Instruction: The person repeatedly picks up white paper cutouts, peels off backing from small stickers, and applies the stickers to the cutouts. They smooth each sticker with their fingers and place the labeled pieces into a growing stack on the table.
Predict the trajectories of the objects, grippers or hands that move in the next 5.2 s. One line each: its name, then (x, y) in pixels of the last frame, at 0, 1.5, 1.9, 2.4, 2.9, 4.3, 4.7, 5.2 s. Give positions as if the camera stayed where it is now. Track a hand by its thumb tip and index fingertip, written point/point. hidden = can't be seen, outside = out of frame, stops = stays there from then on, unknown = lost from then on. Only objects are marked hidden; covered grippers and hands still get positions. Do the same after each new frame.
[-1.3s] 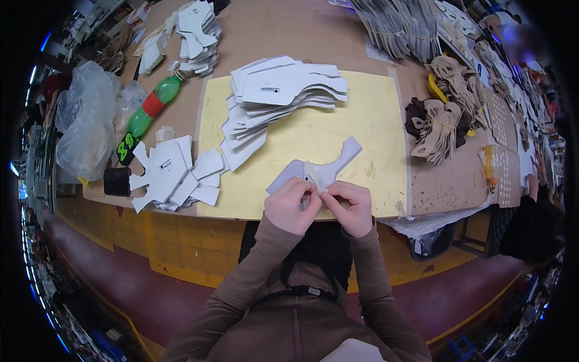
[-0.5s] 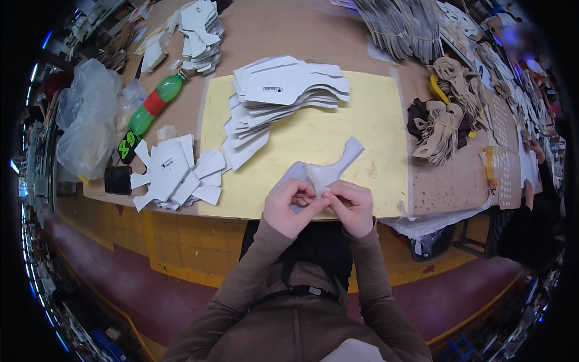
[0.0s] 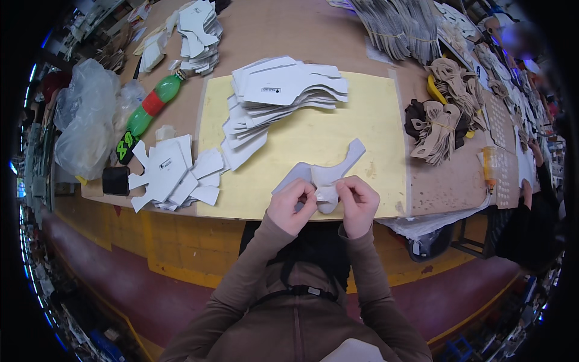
white shoe-panel cutout: (318, 177) (323, 184) (314, 207) (311, 200) (326, 172) (295, 261) (305, 245) (309, 208)
small FAGUO logo sticker: (325, 194) hidden (301, 215) (288, 226) (312, 210) (313, 192) stops
left hand: (315, 198)/(310, 199) (327, 205)/(320, 206) (295, 224)/(297, 226) (278, 236)/(282, 240) (313, 225)/(307, 218) (303, 242)/(304, 215) (295, 242)/(294, 233) (299, 206)/(296, 180)
right hand: (336, 183)/(334, 186) (347, 175)/(340, 176) (336, 174)/(333, 174) (343, 166)/(339, 165) (345, 215)/(355, 193) (320, 232)/(316, 217) (336, 226)/(335, 219) (335, 197)/(335, 189)

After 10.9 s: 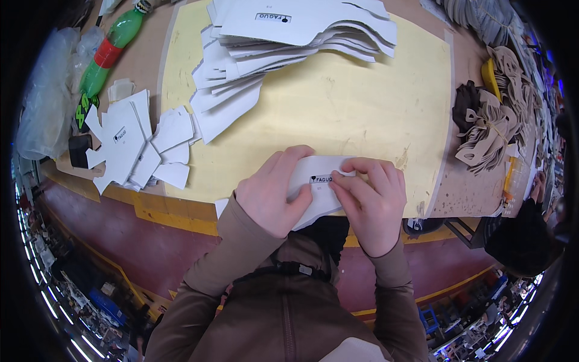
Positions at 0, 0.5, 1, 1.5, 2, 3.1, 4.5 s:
left hand: (305, 188)/(305, 154) (303, 185)/(303, 151) (306, 185)/(305, 151) (302, 186)/(298, 150) (299, 180)/(297, 151) (301, 205)/(313, 184) (317, 218)/(321, 206)

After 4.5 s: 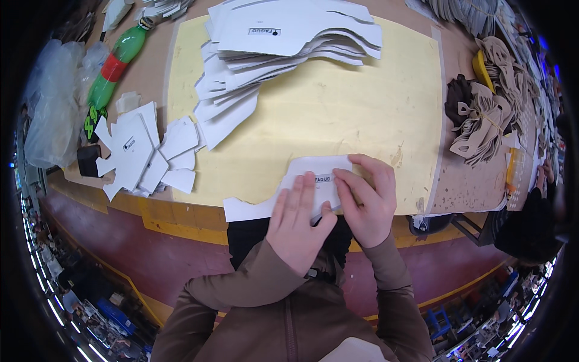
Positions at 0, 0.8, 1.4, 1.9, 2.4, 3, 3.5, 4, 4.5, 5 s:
white shoe-panel cutout: (317, 192) (317, 190) (302, 190) (307, 188) (314, 191) (314, 189) (323, 234) (320, 239) (331, 235) (320, 161)
small FAGUO logo sticker: (321, 179) (321, 179) (321, 179) (321, 179) (321, 179) (321, 178) (333, 221) (329, 228) (344, 228) (300, 160)
left hand: (319, 219)/(322, 207) (312, 223)/(320, 188) (342, 207)/(347, 174) (338, 239)/(347, 220) (300, 188)/(294, 157) (301, 182)/(301, 160) (313, 233)/(309, 176) (309, 230)/(298, 191) (307, 221)/(308, 180) (290, 182)/(282, 141)
right hand: (342, 183)/(341, 171) (349, 180)/(354, 164) (360, 170)/(358, 158) (355, 176)/(356, 162) (341, 185)/(343, 170) (344, 178)/(353, 153) (345, 226)/(367, 175) (335, 232)/(329, 215) (347, 230)/(343, 214) (312, 234)/(318, 208)

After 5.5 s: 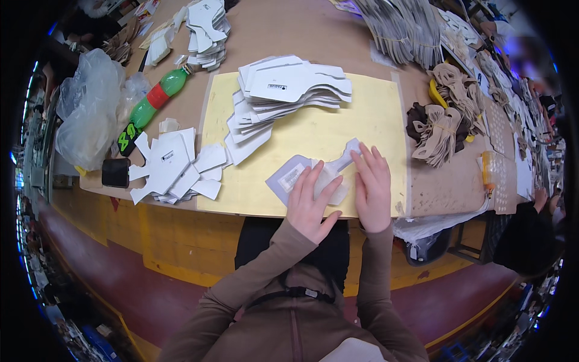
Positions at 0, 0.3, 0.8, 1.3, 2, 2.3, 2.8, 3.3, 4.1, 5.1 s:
white shoe-panel cutout: (308, 179) (311, 180) (307, 187) (302, 188) (299, 186) (298, 186) (296, 185) (293, 185) (291, 185) (288, 190)
left hand: (331, 208)/(332, 178) (309, 202)/(313, 185) (297, 198)/(301, 188) (287, 185)/(285, 177) (292, 188)/(286, 177) (292, 188)/(286, 177) (292, 184)/(285, 174) (267, 179)/(264, 176) (266, 188)/(265, 174) (311, 217)/(295, 168)
right hand: (356, 176)/(353, 158) (349, 179)/(351, 175) (338, 195)/(346, 188) (337, 195)/(344, 188) (309, 172)/(310, 168) (308, 174)/(308, 171) (309, 160)/(310, 158) (312, 161)/(314, 160) (312, 163)/(311, 161) (319, 161)/(318, 155)

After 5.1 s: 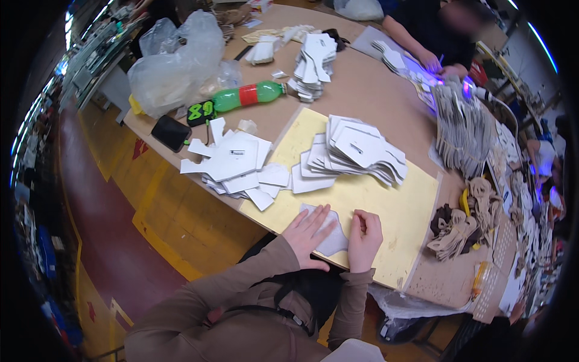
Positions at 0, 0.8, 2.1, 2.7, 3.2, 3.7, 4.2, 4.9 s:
white shoe-panel cutout: (327, 232) (233, 159) stops
white shoe-panel cutout: (364, 148) (364, 148) (364, 148) (367, 144) (371, 197) (344, 232) (342, 239) (344, 241)
left hand: (327, 261)/(335, 217) (243, 179)/(254, 175) (342, 148)/(343, 142) (356, 145)/(356, 126) (363, 204)/(364, 194) (344, 245)/(344, 229) (337, 247)/(336, 230) (340, 278)/(346, 274)
right hand: (356, 219)/(357, 215) (370, 355)/outside (364, 248)/(364, 243) (358, 246)/(359, 242) (357, 253)/(356, 244) (366, 254)/(361, 260) unknown

